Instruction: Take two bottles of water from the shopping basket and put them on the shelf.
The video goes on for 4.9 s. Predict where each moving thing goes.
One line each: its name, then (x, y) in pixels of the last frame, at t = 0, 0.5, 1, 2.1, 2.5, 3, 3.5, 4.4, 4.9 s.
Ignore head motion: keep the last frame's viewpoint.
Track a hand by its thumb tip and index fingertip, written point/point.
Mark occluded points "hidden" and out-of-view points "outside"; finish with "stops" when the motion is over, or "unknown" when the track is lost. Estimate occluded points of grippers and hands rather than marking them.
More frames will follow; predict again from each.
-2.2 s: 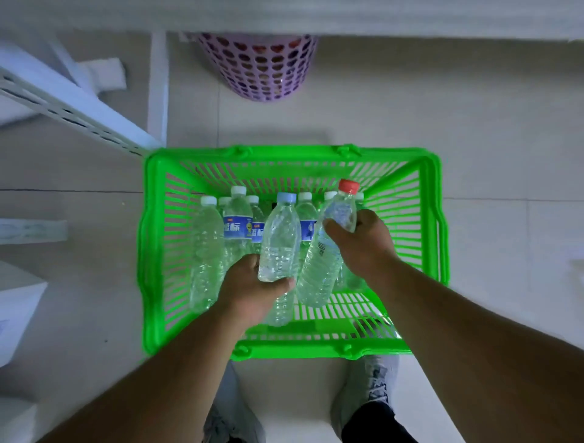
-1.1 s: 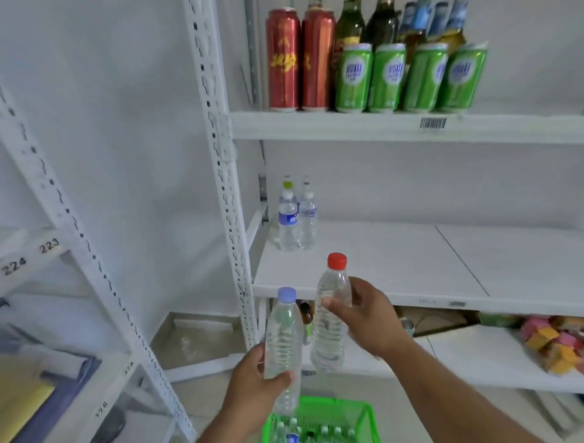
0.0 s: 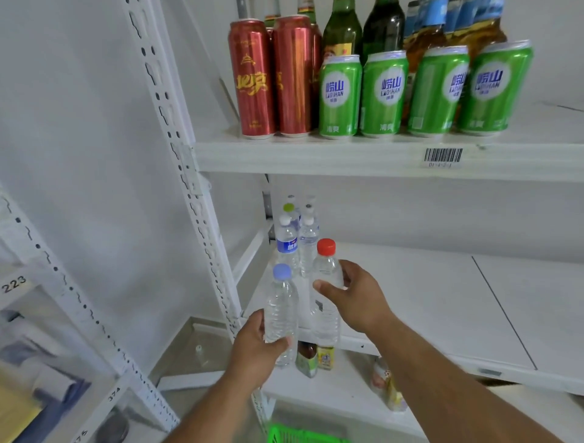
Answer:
clear water bottle with blue cap: (281, 315) (274, 275) (279, 258) (281, 258) stops
clear water bottle with red cap: (326, 294) (312, 269) (308, 259) stops
left hand: (289, 339)/(283, 318) (283, 295)/(276, 279) (286, 278)/(280, 263) (287, 277)/(283, 260) (287, 280)/(276, 259) (282, 307)/(269, 282) (282, 417)/(275, 380) outside outside
right hand: (317, 281)/(324, 272) (303, 256)/(313, 250) (300, 253)/(307, 246) (301, 255)/(303, 244) (301, 260)/(308, 248) (302, 297)/(320, 284) (309, 429)/(326, 390) outside outside

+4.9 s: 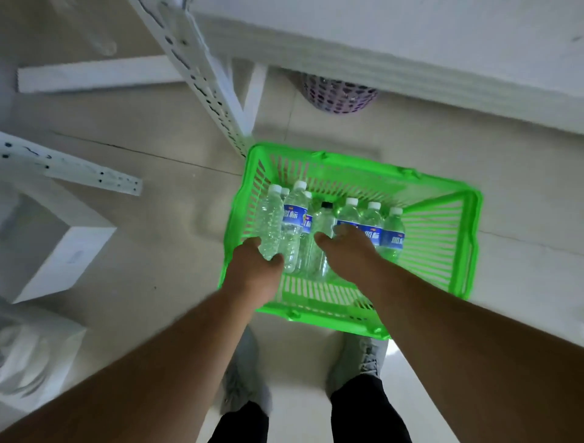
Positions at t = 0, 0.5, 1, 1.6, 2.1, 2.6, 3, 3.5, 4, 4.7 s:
unlabeled water bottle with white cap: (268, 222) (268, 222) (277, 225) (284, 233) (223, 245) hidden hidden hidden hidden hidden
blue-label water bottle with white cap: (293, 225) (293, 225) (304, 228) (317, 228) hidden hidden hidden hidden hidden hidden
left hand: (281, 254)/(258, 240) (281, 249)/(259, 233) (291, 244)/(264, 238) (297, 249)/(270, 249) unknown
right hand: (315, 234)/(333, 227) (298, 203)/(304, 217) (291, 206)/(308, 215) (310, 207)/(316, 215) unknown

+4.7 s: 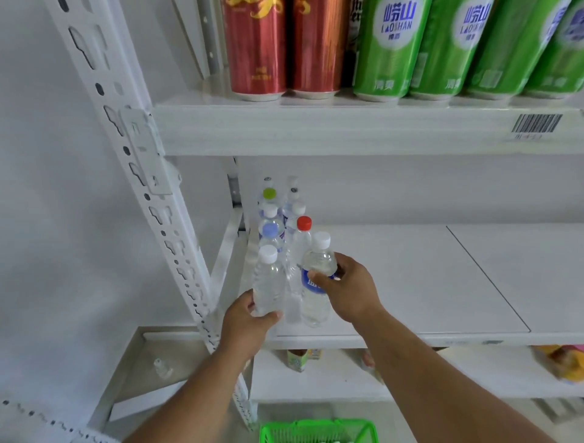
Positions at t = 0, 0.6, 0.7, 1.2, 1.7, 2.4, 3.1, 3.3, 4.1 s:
blue-label water bottle with white cap: (318, 279) (301, 274) (302, 273) (303, 274) stops
left hand: (282, 313)/(269, 293) (282, 300)/(269, 281) (282, 299)/(269, 280) (282, 302)/(269, 281) (282, 303)/(268, 279) (278, 352)/(265, 317) outside outside outside
right hand: (311, 273)/(316, 259) (296, 273)/(299, 258) (296, 271)/(298, 256) (301, 274)/(302, 253) (308, 279)/(306, 257) (315, 345)/(330, 318) outside outside outside

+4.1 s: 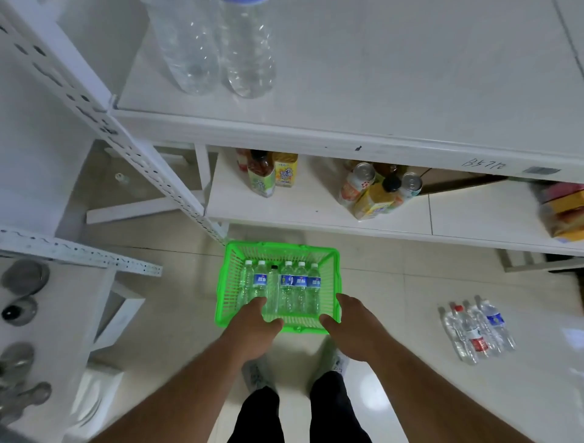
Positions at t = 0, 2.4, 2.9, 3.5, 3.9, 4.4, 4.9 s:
blue-label water bottle with white cap: (300, 286) (297, 291) (288, 285) (265, 288) (281, 333) (512, 207) (491, 81)
blue-label water bottle with white cap: (313, 287) (309, 289) (307, 279) (327, 275) (542, 379) hidden outside
left hand: (281, 319)/(263, 297) (305, 300)/(292, 296) (296, 298)/(285, 289) (270, 329)/(262, 290) outside/(274, 318) (517, 345)/(491, 218) (520, 204)/(466, 105)
right hand: (322, 314)/(339, 294) (299, 278)/(304, 279) (302, 267)/(305, 270) (322, 247)/(322, 240) outside/(572, 240) unknown

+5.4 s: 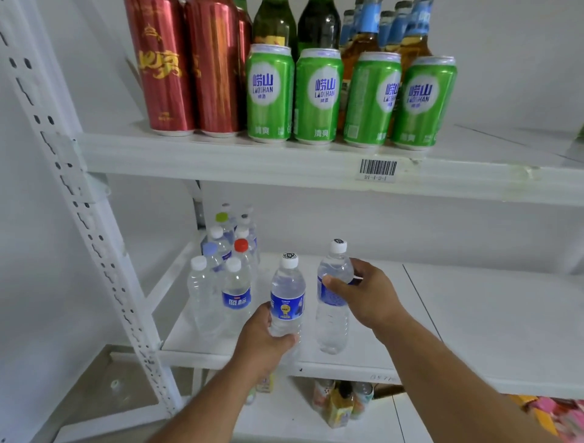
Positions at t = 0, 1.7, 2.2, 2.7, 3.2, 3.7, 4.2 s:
blue-label water bottle with white cap: (287, 308) (283, 234) stops
blue-label water bottle with white cap: (334, 296) hidden (304, 237) stops
left hand: (298, 336)/(288, 313) (288, 254)/(277, 244) (285, 252)/(270, 240) (299, 272)/(287, 252) (289, 331)/(288, 297) outside/(283, 406) outside

